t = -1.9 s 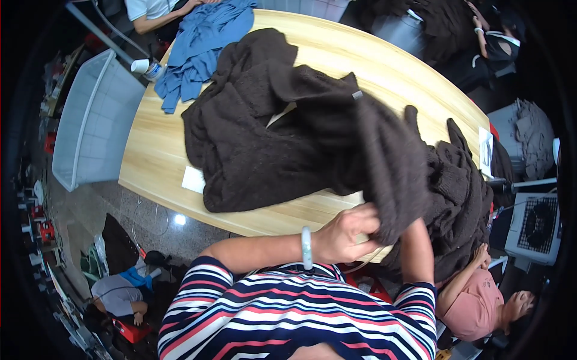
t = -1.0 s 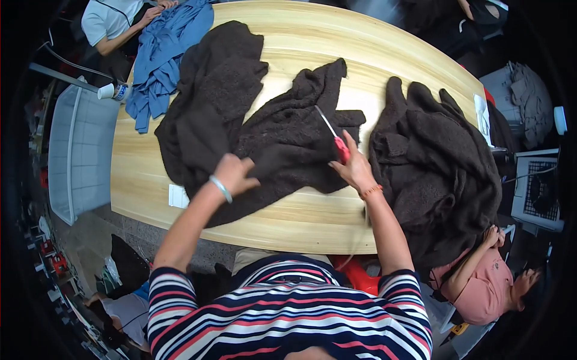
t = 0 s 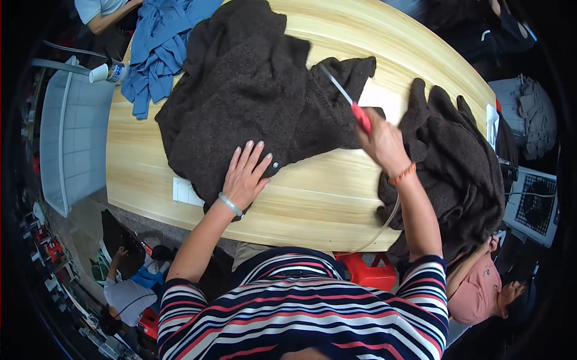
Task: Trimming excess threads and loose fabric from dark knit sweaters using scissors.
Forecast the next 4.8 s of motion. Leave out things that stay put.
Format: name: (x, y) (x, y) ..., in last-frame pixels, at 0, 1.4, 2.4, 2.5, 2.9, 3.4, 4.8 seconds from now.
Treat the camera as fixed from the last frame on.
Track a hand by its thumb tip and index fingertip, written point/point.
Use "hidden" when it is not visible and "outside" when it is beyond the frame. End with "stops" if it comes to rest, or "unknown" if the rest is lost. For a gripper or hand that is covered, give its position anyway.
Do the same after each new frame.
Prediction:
red-handled air blow gun: (359, 114) (333, 219) (338, 175) (335, 192) (344, 208) (333, 216) (330, 171)
dark brown knit sweater: (261, 112) (286, 111) (290, 102) (286, 103) (285, 103) (266, 100) (290, 117)
left hand: (265, 177)/(268, 153) (305, 180)/(307, 158) (305, 150)/(304, 128) (304, 148)/(304, 127) (301, 159)/(304, 136) (281, 175)/(284, 160) (238, 174)/(248, 166)
right hand: (355, 125)/(361, 116) (336, 228)/(344, 225) (341, 188)/(347, 186) (339, 204)/(345, 201) (343, 219)/(349, 215) (335, 225)/(341, 220) (327, 179)/(332, 176)

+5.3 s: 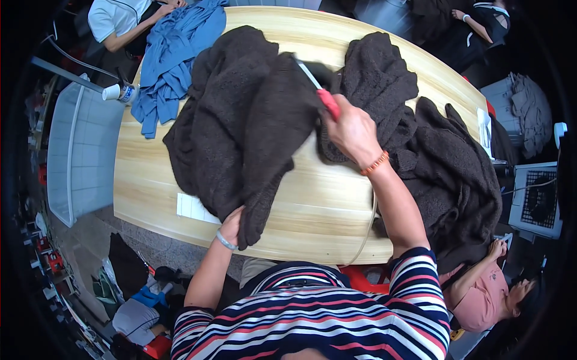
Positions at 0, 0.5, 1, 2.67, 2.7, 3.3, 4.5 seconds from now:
red-handled air blow gun: (327, 101) (335, 160) (360, 180) (346, 182) (347, 182) (347, 132) (355, 221)
dark brown knit sweater: (261, 144) (259, 144) (247, 144) (254, 134) (257, 134) (271, 154) (284, 151)
left hand: (247, 209)/(256, 206) (298, 194)/(299, 166) (199, 131)/(192, 125) (301, 170)/(301, 163) (310, 173)/(310, 164) (269, 218)/(266, 202) (324, 190)/(333, 178)
right hand: (324, 117)/(331, 114) (332, 170)/(338, 163) (355, 186)/(361, 183) (342, 190)/(348, 184) (343, 189)/(349, 184) (343, 140)/(349, 136) (355, 227)/(361, 223)

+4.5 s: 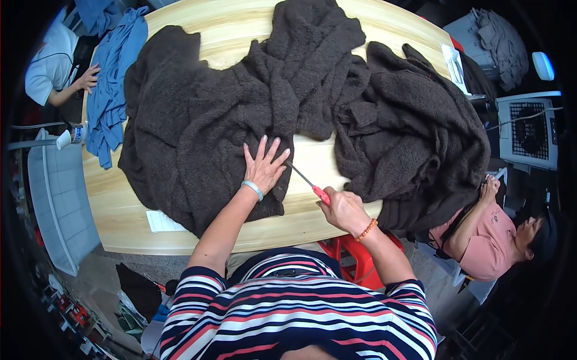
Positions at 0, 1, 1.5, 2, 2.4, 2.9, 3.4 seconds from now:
red-handled air blow gun: (320, 193) (313, 184) (324, 191) (323, 203) (323, 211) (313, 182) (330, 212)
dark brown knit sweater: (230, 139) (229, 145) (232, 148) (229, 150) (233, 150) (227, 147) (232, 152)
left hand: (283, 168)/(288, 152) (288, 165)/(290, 143) (283, 197)/(285, 174) (281, 197)/(287, 180) (285, 206)/(289, 186) (288, 212)/(294, 193) (290, 208)/(290, 192)
right hand: (322, 200)/(328, 194) (316, 194)/(324, 192) (324, 200)/(330, 194) (325, 215)/(332, 211) (324, 221)/(329, 215) (316, 192)/(324, 188) (330, 222)/(335, 214)

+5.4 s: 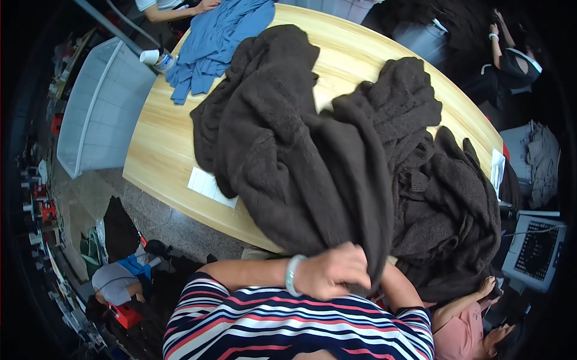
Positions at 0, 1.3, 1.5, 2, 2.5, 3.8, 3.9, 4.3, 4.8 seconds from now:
red-handled air blow gun: hidden (448, 243) (405, 235) (342, 171) (362, 172) (314, 197) (316, 198) (322, 212) (312, 225)
dark brown knit sweater: (320, 180) (459, 198) stops
dark brown knit sweater: (401, 103) (372, 139) (351, 162) (347, 168) (335, 178) (336, 172) (336, 174) (326, 178) (326, 179)
left hand: (348, 288)/(362, 282) (303, 212)/(311, 207) (293, 226)/(297, 220) (336, 201)/(342, 183) (306, 192)/(299, 164) (313, 192)/(315, 168) (313, 192)/(315, 169) (297, 220)/(300, 200) (289, 224)/(294, 206)
right hand: (351, 237)/(349, 229) (440, 242)/(450, 232) (398, 238)/(407, 222) (341, 178)/(344, 163) (356, 177)/(360, 163) (316, 206)/(324, 198) (318, 207)/(325, 199) (324, 221)/(330, 212) (318, 233)/(324, 226)

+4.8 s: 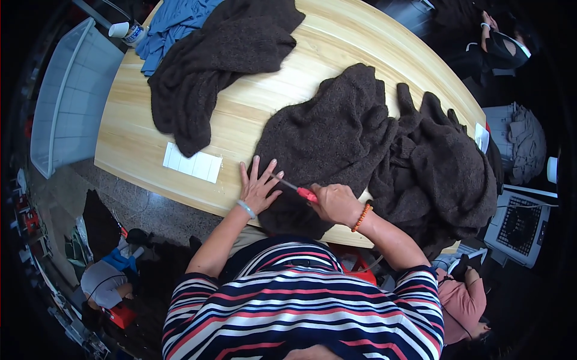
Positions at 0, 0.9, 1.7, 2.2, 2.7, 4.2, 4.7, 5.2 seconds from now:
red-handled air blow gun: (306, 193) (357, 163) (377, 60) (377, 164) (354, 183) (330, 211) (355, 186) (352, 178)
dark brown knit sweater: (323, 144) (313, 130) (326, 127) (315, 116) (310, 104) (315, 100) (316, 98) (312, 94)
left hand: (278, 194)/(283, 174) (261, 162)/(261, 142) (259, 168)/(260, 159) (320, 168)/(328, 147) (299, 137)/(313, 125) (297, 180)/(307, 157) (316, 142)/(323, 128) (323, 123)/(320, 117)
right hand: (312, 202)/(318, 194) (348, 178)/(360, 151) (369, 82)/(383, 66) (371, 168)/(376, 161) (353, 192)/(358, 185) (333, 221)/(338, 215) (353, 194)/(358, 193) (352, 184)/(357, 183)

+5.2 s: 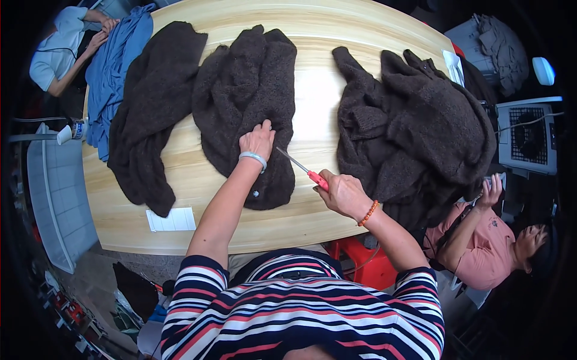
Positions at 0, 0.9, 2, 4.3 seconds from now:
red-handled air blow gun: (317, 179) (311, 210) (312, 190) (311, 153)
dark brown knit sweater: (151, 108) (151, 108) (151, 108) (207, 120)
left hand: (272, 131)/(267, 126) (263, 203)/(257, 181) (261, 152)/(263, 149) (267, 169)/(253, 142)
right hand: (319, 187)/(325, 182) (317, 218)/(324, 210) (313, 202)/(320, 196) (306, 164)/(307, 147)

